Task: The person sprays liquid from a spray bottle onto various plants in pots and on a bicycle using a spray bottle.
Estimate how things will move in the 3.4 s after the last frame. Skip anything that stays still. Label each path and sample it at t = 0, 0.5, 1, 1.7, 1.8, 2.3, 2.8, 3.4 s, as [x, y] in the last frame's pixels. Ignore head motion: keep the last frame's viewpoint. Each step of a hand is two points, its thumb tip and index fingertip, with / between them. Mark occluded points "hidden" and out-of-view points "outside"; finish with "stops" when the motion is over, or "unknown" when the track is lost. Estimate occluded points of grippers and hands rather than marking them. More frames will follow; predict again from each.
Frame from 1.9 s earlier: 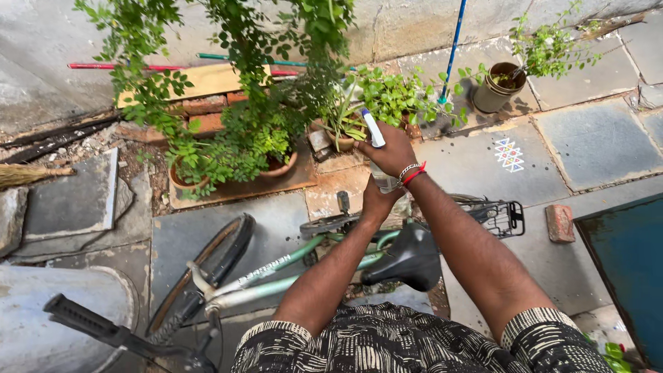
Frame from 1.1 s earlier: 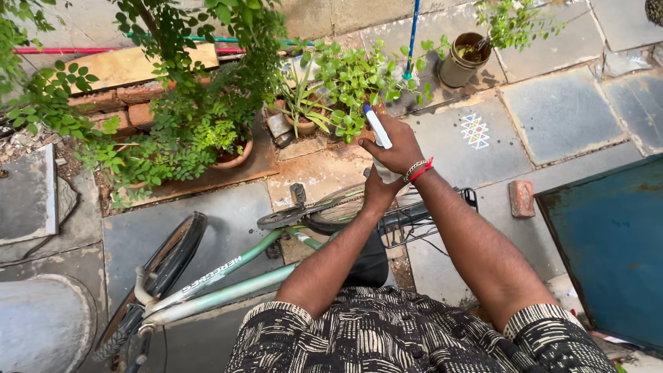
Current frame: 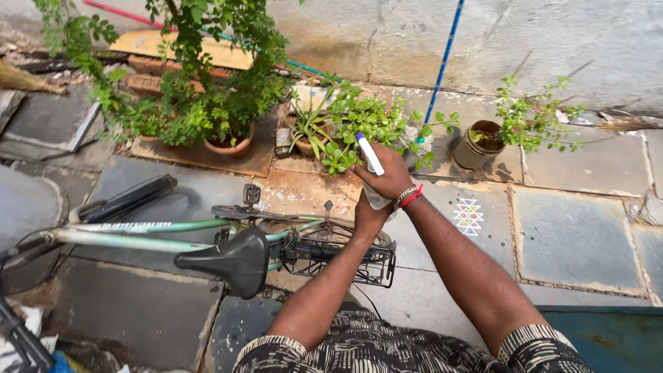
clear spray bottle with white and blue nozzle: [374, 176] [368, 154] [383, 144] [368, 148] [360, 149] [335, 162] [318, 169] [316, 195]
green Hercules bicycle: [202, 238] [202, 238] [202, 238] [202, 238] [202, 238] [221, 244] [213, 259] [207, 266]
left hand: [398, 201]/[379, 181] [391, 177]/[370, 162] [406, 161]/[382, 153] [326, 278]/[333, 291] [324, 284]/[337, 285] [326, 281]/[345, 279] [320, 294]/[340, 292] [313, 309]/[333, 306]
right hand: [353, 168]/[363, 155] [349, 148]/[355, 134] [377, 142]/[368, 123] [356, 147]/[345, 131] [348, 150]/[338, 135] [325, 163]/[314, 148] [308, 171]/[297, 156] [307, 198]/[294, 182]

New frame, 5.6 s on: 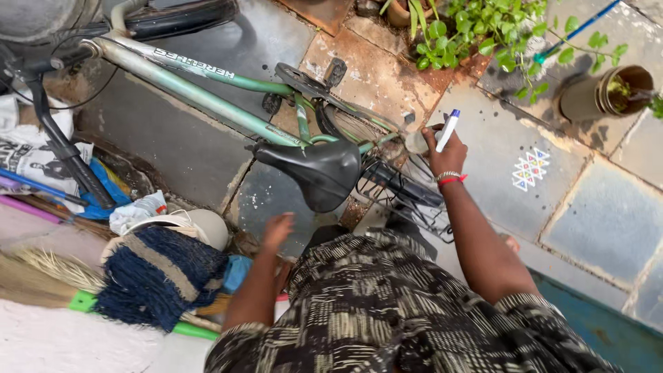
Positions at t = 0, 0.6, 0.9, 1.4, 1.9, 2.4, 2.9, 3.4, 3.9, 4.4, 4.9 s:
clear spray bottle with white and blue nozzle: [433, 138] [413, 158] [417, 155] [395, 174] [358, 193] [362, 213] [376, 250] [376, 241] [332, 187] [347, 218] [357, 233]
green Hercules bicycle: [275, 114] [249, 107] [240, 94] [140, 120] [145, 169] [192, 193] [231, 213] [235, 210] [182, 171] [186, 193] [209, 201]
left hand: [291, 214]/[291, 216] [118, 173]/[106, 187] [116, 168]/[117, 176] [8, 190]/[2, 198] outside [33, 233]/[26, 246] [56, 250]/[50, 259] [44, 240]/[41, 253] outside [15, 228]/[5, 239] [35, 230]/[29, 239]
right hand: [427, 131]/[437, 130] [399, 158]/[412, 149] [402, 157]/[414, 148] [385, 174]/[398, 168] [348, 194]/[359, 184] [350, 218]/[360, 207] [365, 256]/[372, 244] [364, 246]/[372, 235] [326, 201]/[332, 187] [339, 229]/[344, 213] [349, 247]/[352, 230]

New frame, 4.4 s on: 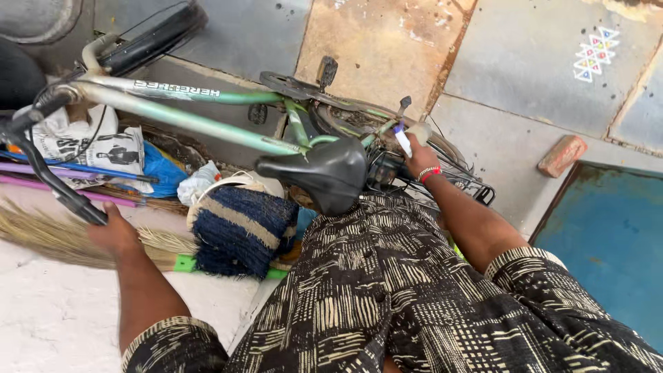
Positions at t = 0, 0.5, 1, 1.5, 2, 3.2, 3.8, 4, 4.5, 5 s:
clear spray bottle with white and blue nozzle: [410, 138] [423, 152] [409, 145] [396, 118] [530, 131] [616, 143] [566, 106] [563, 98] [615, 54] outside
green Hercules bicycle: [264, 124] [274, 129] [265, 120] [219, 131] [232, 140] [289, 123] [286, 130] [294, 133] [290, 139] [290, 139]
left hand: [109, 199]/[103, 211] [126, 198]/[123, 208] [168, 173]/[133, 189] [225, 207]/[233, 195] [269, 189]/[259, 190] [314, 182]/[297, 184] [323, 191]/[301, 197] [339, 195]/[312, 203] [467, 163]/[427, 171] outside/[627, 21]
right hand: [403, 151]/[406, 134] [417, 167]/[417, 149] [402, 160]/[401, 143] [395, 130]/[398, 116] [526, 136]/[530, 130] [618, 148]/[617, 136] [567, 110]/[565, 96] [567, 103]/[564, 89] [611, 64]/[605, 48] outside

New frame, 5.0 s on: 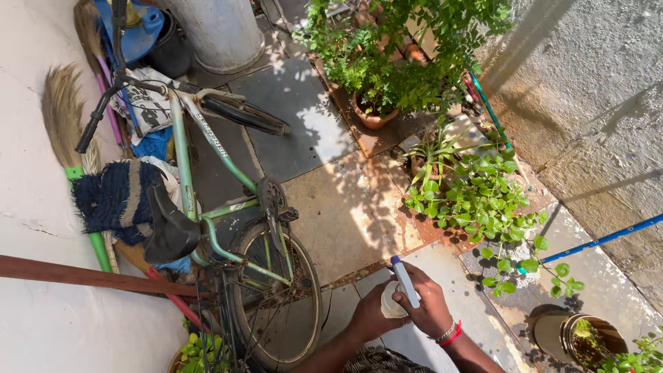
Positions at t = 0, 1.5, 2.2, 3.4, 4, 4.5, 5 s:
clear spray bottle with white and blue nozzle: [400, 292] [370, 142] [377, 140] [375, 130] [383, 134] [380, 132] [380, 123]
left hand: [408, 324]/[397, 283] [369, 163]/[367, 152] [375, 159]/[374, 141] [375, 148]/[375, 139] [376, 143]/[383, 143] [378, 140]/[383, 135] [378, 139]/[381, 132]
right hand: [393, 297]/[394, 277] [364, 128]/[369, 125] [372, 130]/[376, 128] [370, 120]/[376, 118] [378, 124]/[384, 123] [375, 120]/[382, 119] [370, 119]/[380, 109]

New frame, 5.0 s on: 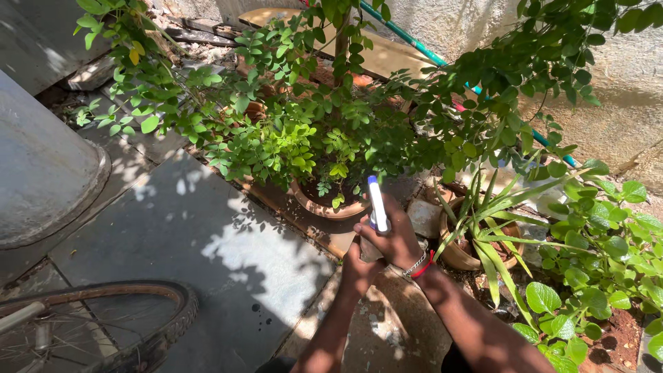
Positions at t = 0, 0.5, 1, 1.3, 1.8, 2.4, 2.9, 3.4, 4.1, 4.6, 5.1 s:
clear spray bottle with white and blue nozzle: [375, 225] [373, 235] [378, 239] [380, 244] [372, 247] [371, 259] [368, 268] [354, 258] [343, 245] [337, 236] [338, 236]
left hand: [385, 258]/[377, 236] [383, 270]/[374, 246] [386, 279]/[378, 257] [385, 284]/[380, 262] [381, 282]/[372, 263] [384, 291]/[370, 268] [386, 302]/[380, 290] [373, 285]/[353, 261] [368, 276]/[349, 252] [357, 270]/[339, 252] [360, 276]/[347, 253]
right hand: [357, 233]/[367, 200] [353, 235]/[366, 202] [361, 229]/[378, 214] [362, 233]/[378, 223] [362, 242]/[367, 225] [360, 247]/[362, 239] [356, 260]/[354, 250] [348, 265]/[340, 238] [330, 245]/[330, 222] [315, 220]/[324, 215] [316, 223]/[324, 217]

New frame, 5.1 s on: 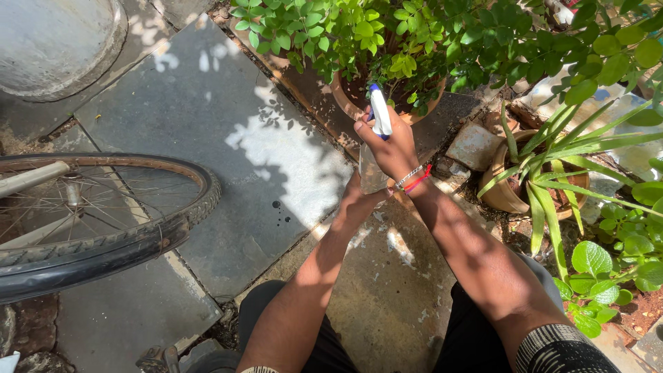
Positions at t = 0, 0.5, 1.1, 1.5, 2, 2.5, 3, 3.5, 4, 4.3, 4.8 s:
clear spray bottle with white and blue nozzle: [377, 145] [378, 144] [389, 155] [398, 156] [372, 147] [372, 151] [370, 149] [357, 131] [345, 124] [342, 117] [334, 109]
left hand: [391, 192]/[381, 165] [388, 187]/[381, 166] [407, 191]/[397, 164] [410, 200]/[393, 174] [403, 193]/[394, 176] [402, 197]/[384, 179] [405, 200]/[386, 185] [402, 179]/[376, 159] [384, 227]/[340, 206] [401, 210]/[336, 184] [428, 214]/[330, 171]
right hand: [357, 125]/[367, 120] [353, 130]/[369, 120] [361, 138]/[381, 117] [363, 139]/[389, 119] [349, 151]/[361, 98] [347, 143]/[354, 124] [344, 138]/[351, 124] [322, 108]/[333, 99] [315, 89]/[330, 81] [304, 73]/[316, 54] [286, 59]/[299, 39]

